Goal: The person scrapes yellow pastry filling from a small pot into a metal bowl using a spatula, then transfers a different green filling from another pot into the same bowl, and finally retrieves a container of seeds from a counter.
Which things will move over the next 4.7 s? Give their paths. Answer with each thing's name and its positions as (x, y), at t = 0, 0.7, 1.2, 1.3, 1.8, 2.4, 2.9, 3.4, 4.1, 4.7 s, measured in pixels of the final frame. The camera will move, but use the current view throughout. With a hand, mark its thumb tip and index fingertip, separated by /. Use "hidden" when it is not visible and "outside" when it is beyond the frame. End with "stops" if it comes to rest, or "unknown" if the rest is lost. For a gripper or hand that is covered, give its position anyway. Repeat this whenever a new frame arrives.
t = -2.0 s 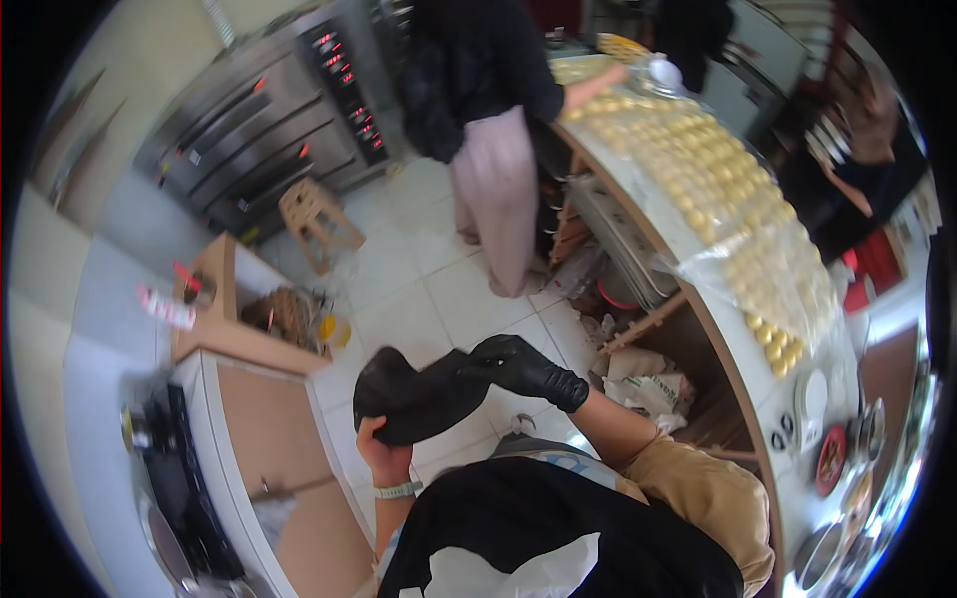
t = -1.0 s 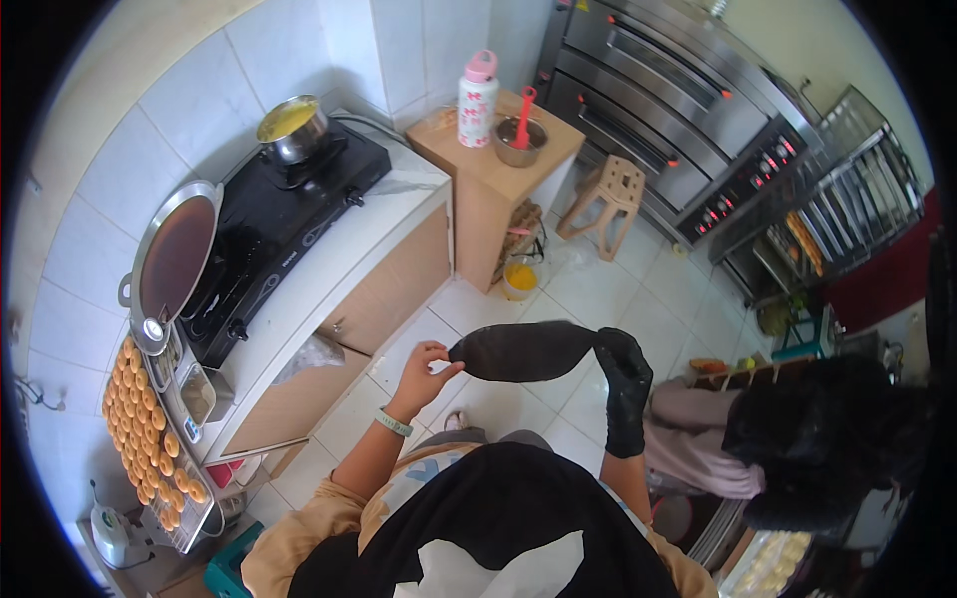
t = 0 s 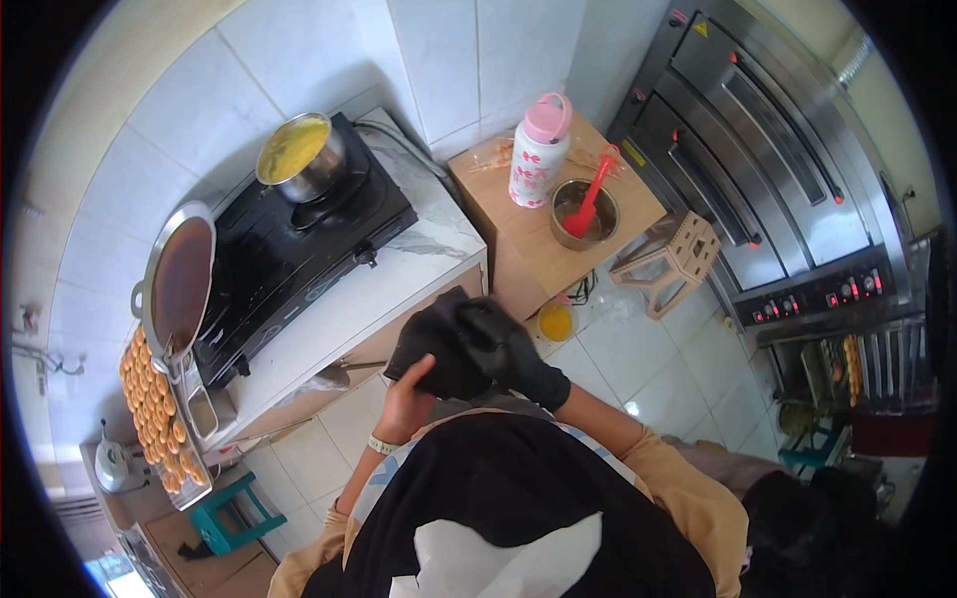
dark grey cloth: (438, 347) (271, 233) (263, 189) (275, 193) (267, 186) (282, 196) (272, 201) (284, 199) (276, 197) (272, 191)
red spatula: (591, 194) (591, 194) (591, 194) (591, 194) (591, 194) (591, 194) (591, 194) (602, 202) (664, 257) (597, 257)
left hand: (430, 351)/(438, 331) (249, 235)/(261, 235) (272, 174)/(257, 179) (252, 173)/(263, 173) (264, 167)/(266, 185) (278, 160)/(288, 178) (266, 165)/(271, 176) (278, 159)/(295, 176) (275, 162)/(286, 171) (280, 169)/(286, 180)
right hand: (467, 336)/(464, 303) (451, 327)/(441, 312) (466, 318)/(458, 303) (470, 319)/(463, 303) (479, 317)/(473, 302) unknown

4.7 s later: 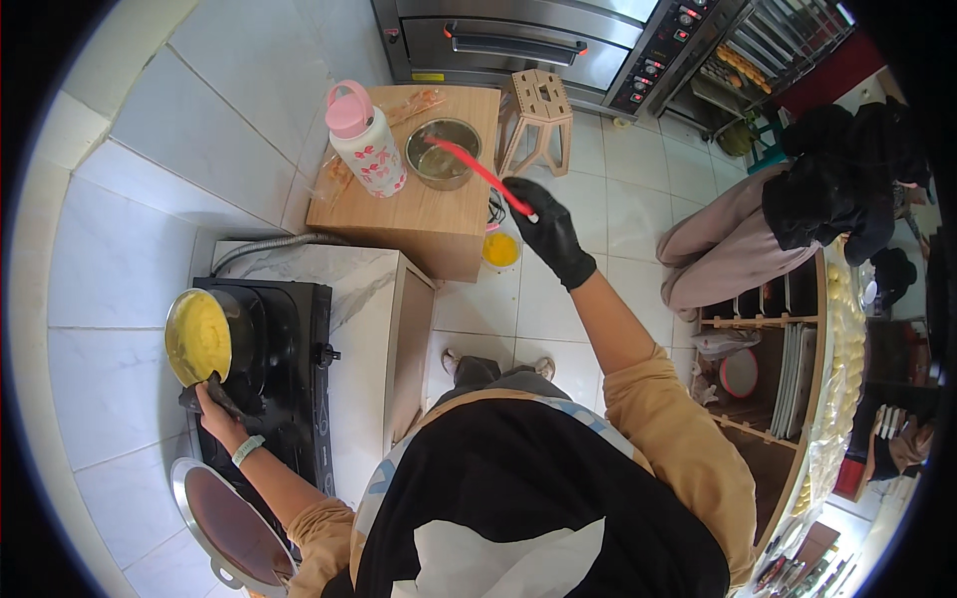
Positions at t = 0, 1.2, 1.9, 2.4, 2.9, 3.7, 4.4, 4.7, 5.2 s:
dark grey cloth: (212, 398) (368, 326) (340, 305) (384, 306) (557, 377) (706, 512) outside outside outside
small steel pot of yellow filling: (206, 338) (372, 266) (348, 253) (406, 263) (607, 361) (720, 527) outside outside outside
red spatula: (483, 175) (524, 183) (536, 237) (679, 387) (812, 544) (749, 588) outside outside outside
left hand: (200, 376)/(212, 379) (351, 301)/(353, 304) (340, 265)/(350, 267) (427, 267)/(432, 275) (577, 360)/(571, 366) (718, 512)/(713, 507) outside outside outside
right hand: (513, 203)/(510, 184) (567, 217)/(567, 208) (590, 299)/(573, 292) (652, 423)/(652, 415) (785, 543)/(787, 541) outside outside outside outside

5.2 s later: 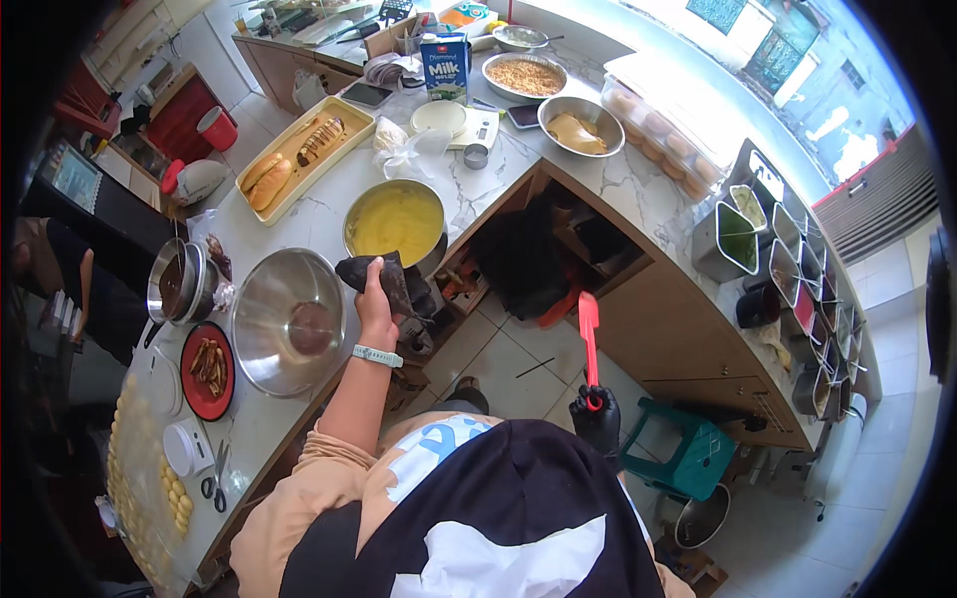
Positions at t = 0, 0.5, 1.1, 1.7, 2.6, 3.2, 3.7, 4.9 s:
dark grey cloth: (387, 283) (432, 303) (479, 428) (499, 490) (647, 492) (707, 485) (749, 465) (748, 426)
red spatula: (591, 347) (589, 265) (576, 300) (575, 389) (688, 427) (715, 435) (770, 443) (746, 519)
left hand: (378, 255)/(387, 261) (401, 319)/(411, 309) (422, 442)/(448, 428) (457, 469)/(471, 464) (579, 476)/(574, 469) (634, 466)/(631, 451) (685, 441)/(681, 426) (712, 394)/(712, 386)
right hand: (597, 385)/(587, 371) (606, 308)/(593, 302) (602, 323)/(584, 325) (596, 415)/(579, 412) (690, 453)/(679, 447) (719, 458)/(709, 460) (756, 466)/(750, 463) (730, 530)/(725, 526)

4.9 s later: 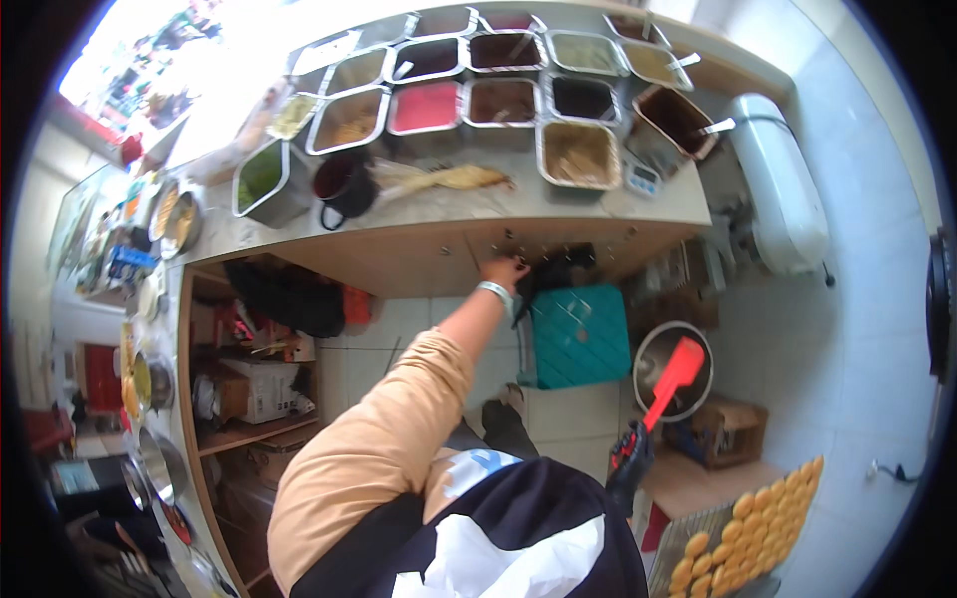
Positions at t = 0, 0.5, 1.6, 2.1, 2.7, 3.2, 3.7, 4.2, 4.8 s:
red spatula: (665, 392) (669, 383) (515, 290) (334, 313) (371, 311) (371, 308) (363, 305) (262, 304) (279, 330)
black cloth: hidden hidden hidden hidden hidden hidden hidden (251, 336) (257, 360)
left hand: (518, 266)/(515, 256) (511, 243)/(510, 236) (367, 436)/(362, 433) (357, 424)/(351, 424) (319, 254)/(318, 251) (313, 248)/(311, 246) (300, 266)/(300, 261) (245, 342)/(252, 325) (241, 369)/(243, 351)
right hand: (643, 422)/(631, 419) (646, 415)/(635, 411) (522, 329)/(513, 330) (351, 338)/(351, 343) (370, 346)/(374, 350) (369, 346)/(372, 348) (364, 340)/(368, 339) (275, 313)/(282, 320) (292, 315)/(307, 324)

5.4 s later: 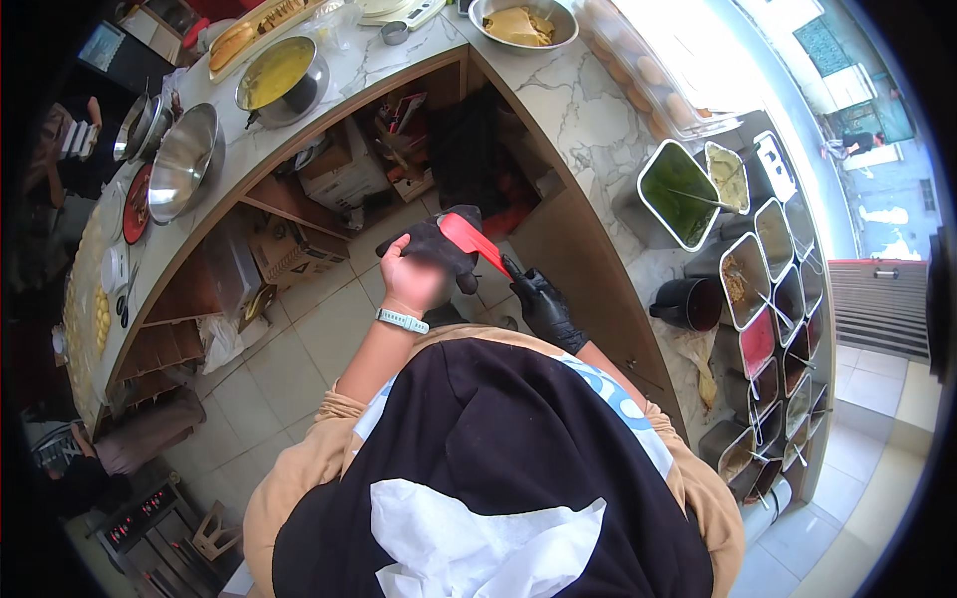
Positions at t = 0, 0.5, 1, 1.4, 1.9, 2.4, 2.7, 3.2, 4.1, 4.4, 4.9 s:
red spatula: (481, 247) (491, 224) (516, 242) (475, 254) (490, 267) (579, 277) (553, 250) (549, 286) (635, 385) (608, 357) (610, 384)
black cloth: (441, 247) (442, 242) (425, 205) (439, 205) (460, 232) (496, 256) (513, 271) (535, 306) (637, 463) (637, 463) (633, 451)
left hand: (408, 230)/(429, 216) (404, 229)/(428, 213) (379, 211)/(403, 191) (404, 208)/(427, 195) (424, 221)/(450, 214) (473, 254)/(476, 255) (487, 264)/(493, 264) (500, 304)/(504, 286) (566, 404)/(573, 397) (531, 326)/(535, 317) (405, 296)/(401, 296)
right hand: (521, 286)/(507, 254) (517, 268)/(512, 237) (534, 285)/(532, 261) (512, 275)/(495, 283) (523, 299)/(522, 273) (565, 312)/(578, 305) (536, 299)/(551, 289) (552, 337)/(561, 332) (616, 424)/(627, 423) (601, 399)/(613, 393) (615, 411)/(616, 407)

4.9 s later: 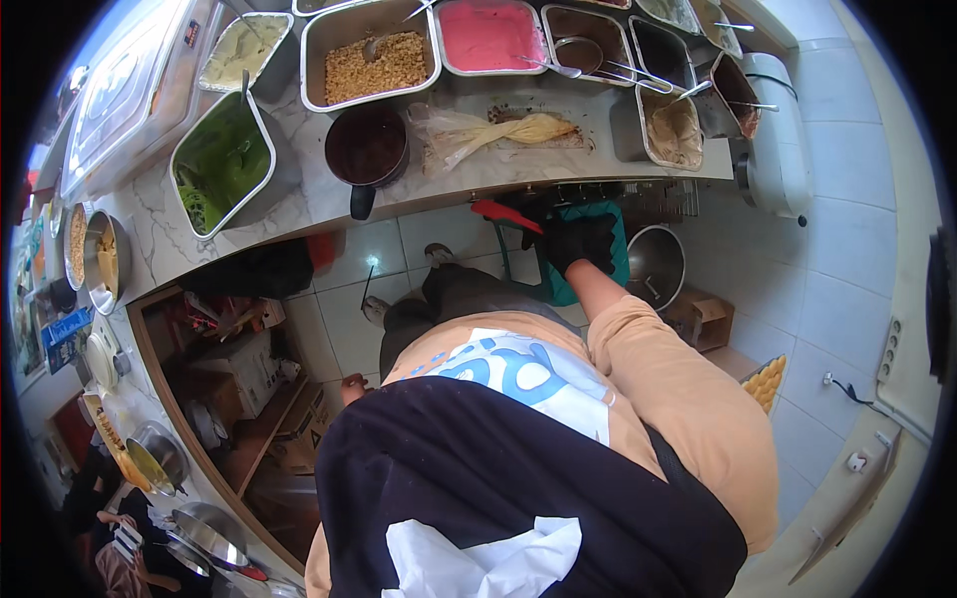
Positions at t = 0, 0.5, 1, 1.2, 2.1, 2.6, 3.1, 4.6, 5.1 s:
small steel pot of yellow filling: (154, 459) (154, 459) (154, 459) (154, 459) (154, 459) (154, 459) (161, 446) stops
red spatula: (510, 218) (545, 247) (429, 279) (352, 255) (157, 386) (113, 390) (110, 383) (101, 366) (130, 442)
black cloth: (594, 241) (597, 240) (388, 304) (323, 337) (203, 516) (171, 512) (175, 491) (172, 472) (171, 492)
left hand: (358, 365)/(358, 367) (381, 304)/(379, 301) (415, 271)/(412, 263) (347, 331)/(344, 326) (218, 481)/(213, 488) (189, 490)/(189, 486) (189, 478)/(198, 470) (182, 457)/(192, 452) (180, 468)/(191, 471)
right hand: (543, 227)/(542, 222) (567, 254)/(561, 231) (431, 279)/(405, 267) (370, 263)/(344, 257) (178, 403)/(177, 403) (129, 405)/(131, 408) (123, 394)/(125, 400) (114, 378)/(119, 383) (115, 417)/(115, 410)

